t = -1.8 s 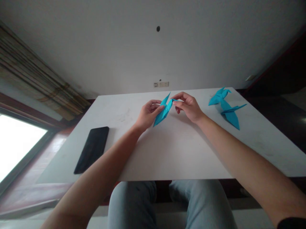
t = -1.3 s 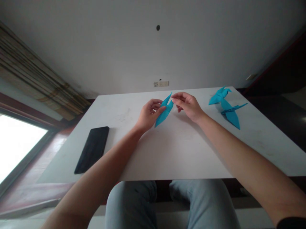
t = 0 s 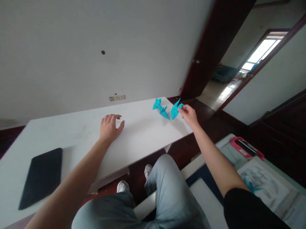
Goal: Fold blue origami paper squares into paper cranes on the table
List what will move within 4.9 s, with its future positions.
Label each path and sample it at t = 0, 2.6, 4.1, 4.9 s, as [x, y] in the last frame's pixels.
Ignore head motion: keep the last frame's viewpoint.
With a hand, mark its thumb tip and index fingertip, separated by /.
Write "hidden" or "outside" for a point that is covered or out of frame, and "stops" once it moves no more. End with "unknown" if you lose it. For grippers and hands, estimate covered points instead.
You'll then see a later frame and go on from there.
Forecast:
blue paper crane: [175, 111] hidden [164, 112] [164, 112]
blue origami paper (crane / creased square): [164, 113] [164, 113] [124, 111] [126, 108]
left hand: [122, 122]/[121, 118] [153, 134]/[152, 130] [124, 107]/[125, 113] [124, 110]/[121, 107]

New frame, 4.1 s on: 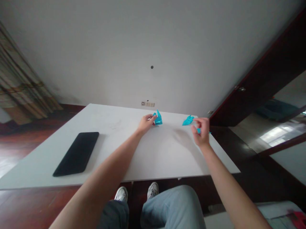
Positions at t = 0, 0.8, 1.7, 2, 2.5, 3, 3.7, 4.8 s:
left hand: [158, 115]/[155, 120] [157, 118]/[154, 114] [155, 115]/[152, 116] [156, 116]/[152, 115] [153, 113]/[151, 119] [154, 115]/[149, 117] [156, 117]/[152, 116] [159, 122]/[155, 120]
right hand: [190, 127]/[194, 120] [161, 116]/[162, 120] [160, 117]/[160, 120] [160, 117]/[161, 120] [159, 119]/[160, 120] [160, 119]/[160, 116] [158, 118]/[159, 120] [157, 120]/[158, 123]

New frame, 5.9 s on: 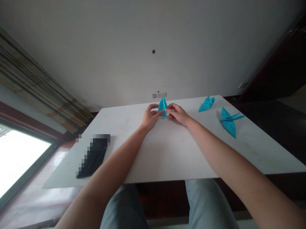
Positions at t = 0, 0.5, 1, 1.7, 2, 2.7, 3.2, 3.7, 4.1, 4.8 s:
left hand: [164, 110]/[158, 107] [160, 106]/[161, 106] [162, 106]/[163, 111] [166, 111]/[161, 111] [167, 111]/[163, 112] [158, 103]/[154, 106] [160, 104]/[158, 105] [164, 106]/[159, 103] [164, 106]/[159, 106] [161, 103]/[159, 107]
right hand: [164, 109]/[168, 110] [164, 109]/[167, 109] [162, 112]/[165, 110] [166, 110]/[168, 108] [165, 110]/[169, 110] [166, 109]/[170, 104] [165, 111]/[166, 105] [163, 107]/[166, 108] [163, 106]/[167, 108] [163, 108]/[169, 102]

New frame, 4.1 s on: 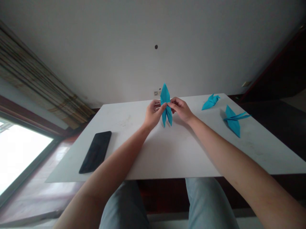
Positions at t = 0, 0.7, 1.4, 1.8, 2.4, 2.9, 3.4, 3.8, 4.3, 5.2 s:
blue origami paper (crane / creased square): [165, 104] [166, 104] [166, 104] [170, 109] [172, 104] [165, 105] [163, 103] [163, 102] [164, 103] [166, 104]
left hand: [167, 103]/[161, 104] [163, 100]/[162, 105] [164, 101]/[163, 99] [169, 108]/[166, 105] [170, 107]/[165, 109] [166, 103]/[164, 106] [163, 100]/[162, 103] [162, 101]/[161, 103] [163, 100]/[158, 101] [162, 98]/[158, 105]
right hand: [167, 103]/[170, 106] [166, 105]/[171, 100] [166, 104]/[170, 102] [167, 102]/[171, 102] [168, 103]/[171, 106] [168, 101]/[172, 101] [168, 101]/[166, 103] [167, 101]/[167, 104] [168, 102]/[170, 100] [169, 101]/[172, 103]

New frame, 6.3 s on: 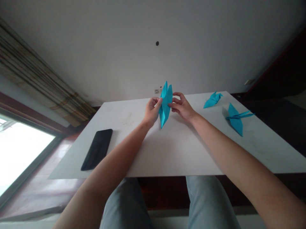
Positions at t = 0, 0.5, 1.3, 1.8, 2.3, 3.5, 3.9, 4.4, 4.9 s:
blue origami paper (crane / creased square): [166, 104] [165, 103] [167, 98] [167, 97] [169, 98] [163, 105] [160, 107] [162, 108] [165, 110]
left hand: [163, 97]/[160, 103] [163, 97]/[158, 102] [166, 100]/[161, 104] [165, 98]/[160, 101] [166, 100]/[163, 98] [154, 92]/[152, 98] [148, 92]/[147, 97] [152, 92]/[151, 96] [152, 90]/[150, 98]
right hand: [167, 105]/[172, 97] [166, 104]/[172, 104] [166, 104]/[170, 95] [172, 106]/[169, 94] [172, 104]/[170, 93] [167, 104]/[169, 96] [166, 112]/[164, 99] [167, 118]/[162, 100] unknown

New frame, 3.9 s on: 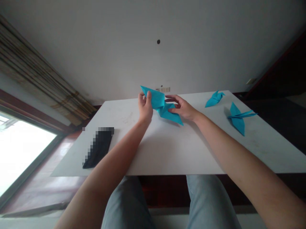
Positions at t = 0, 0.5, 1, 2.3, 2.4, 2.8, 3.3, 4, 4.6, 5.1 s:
blue origami paper (crane / creased square): [162, 106] [163, 107] [166, 109] [164, 105] [164, 105] [163, 109] [163, 107] [159, 113] [142, 113] [134, 113]
left hand: [149, 91]/[149, 96] [153, 91]/[152, 95] [153, 89]/[151, 97] [154, 93]/[149, 94] [153, 94]/[146, 96] [151, 95]/[148, 101] [150, 101]/[144, 100] [164, 113]/[158, 104] [142, 111]/[134, 105] [150, 106]/[147, 101]

